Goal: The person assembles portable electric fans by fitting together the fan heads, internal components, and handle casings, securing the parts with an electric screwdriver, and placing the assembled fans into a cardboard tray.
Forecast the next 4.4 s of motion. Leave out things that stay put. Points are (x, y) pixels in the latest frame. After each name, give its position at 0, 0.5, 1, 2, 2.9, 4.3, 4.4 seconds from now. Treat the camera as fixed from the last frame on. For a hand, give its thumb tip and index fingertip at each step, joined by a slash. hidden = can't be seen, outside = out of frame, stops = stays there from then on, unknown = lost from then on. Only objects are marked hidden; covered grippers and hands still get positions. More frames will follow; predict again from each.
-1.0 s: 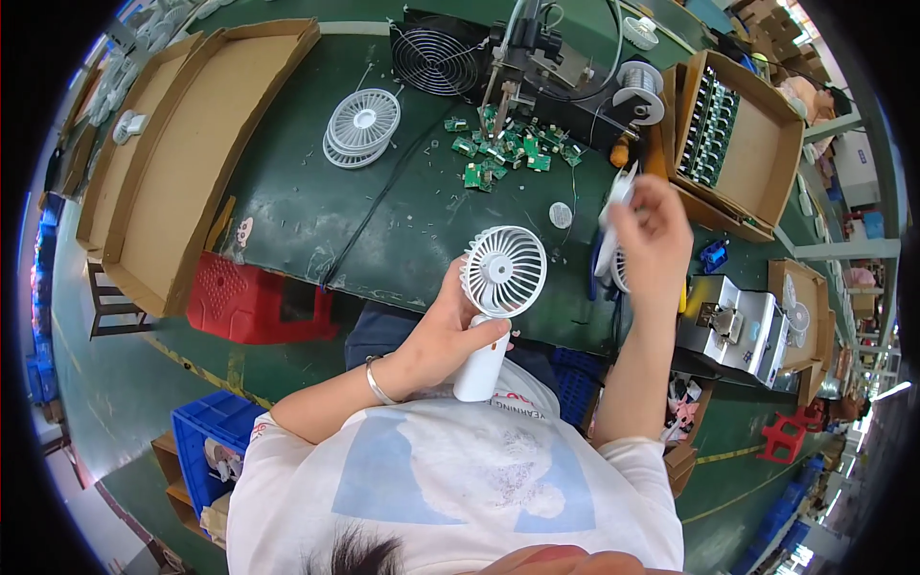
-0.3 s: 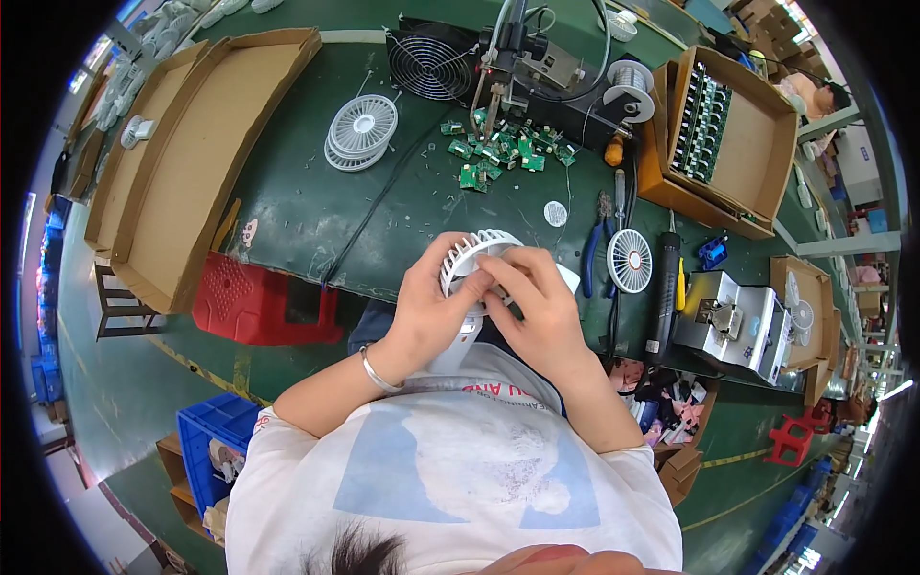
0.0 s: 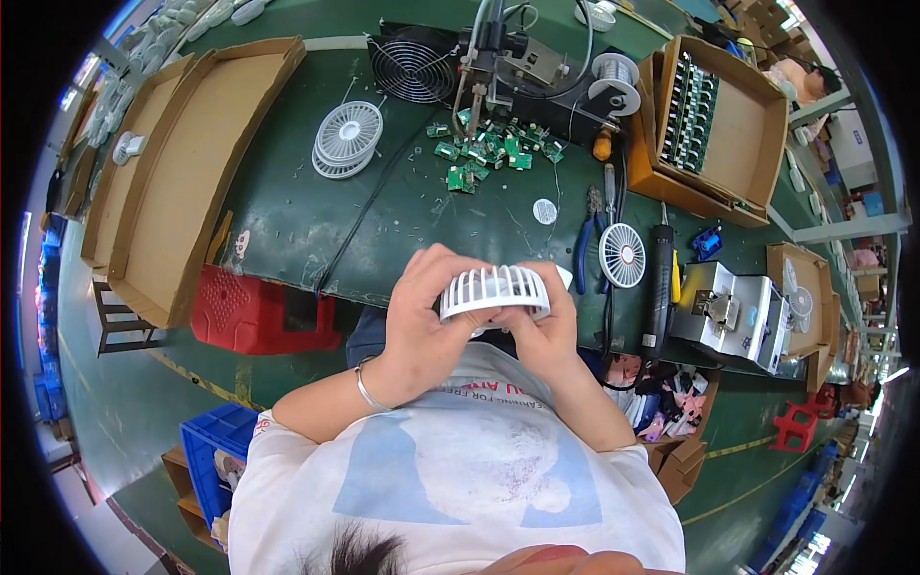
white handheld fan body: (489, 298) (484, 290) (512, 296) (524, 333) outside stops
round white fan grille with red ring: (622, 254) (621, 253) (551, 274) (540, 352) hidden hidden hidden
white handle casing: (562, 277) (562, 277) (562, 277) (562, 277) (546, 303) (248, 432) (248, 420)
left hand: (494, 308)/(488, 274) (502, 327)/(486, 254) (519, 345)/(496, 237) (517, 375)/(521, 312) (286, 88)/(285, 71) (250, 431)/(252, 426) (253, 416)/(255, 414)
right hand: (490, 313)/(507, 273) (611, 259)/(640, 232) (536, 306)/(572, 246) (596, 297)/(548, 308) (540, 331)/(535, 299) (505, 261)/(497, 255) (504, 262)/(497, 257)

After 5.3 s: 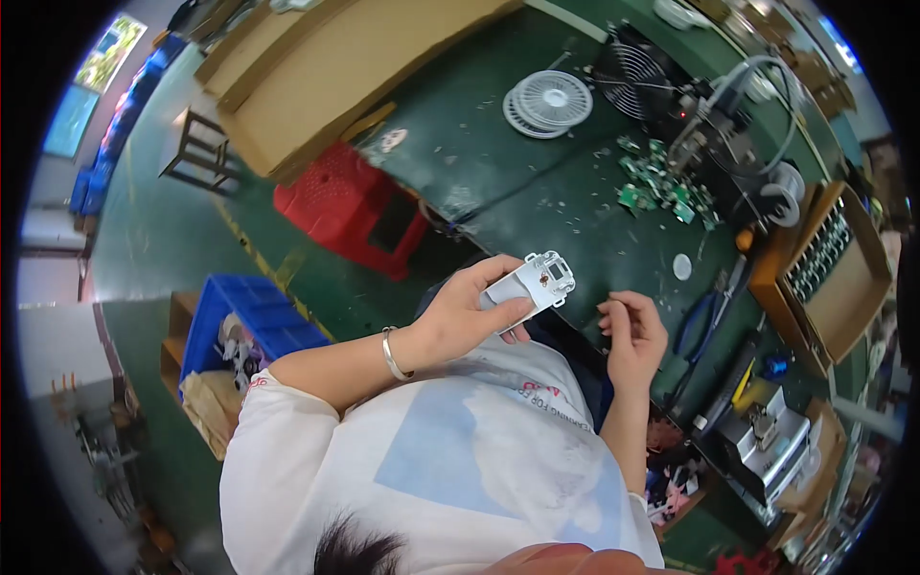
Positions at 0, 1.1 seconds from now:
white handle casing: (526, 287) (482, 279)
left hand: (532, 307)/(538, 285) (473, 307)/(502, 276)

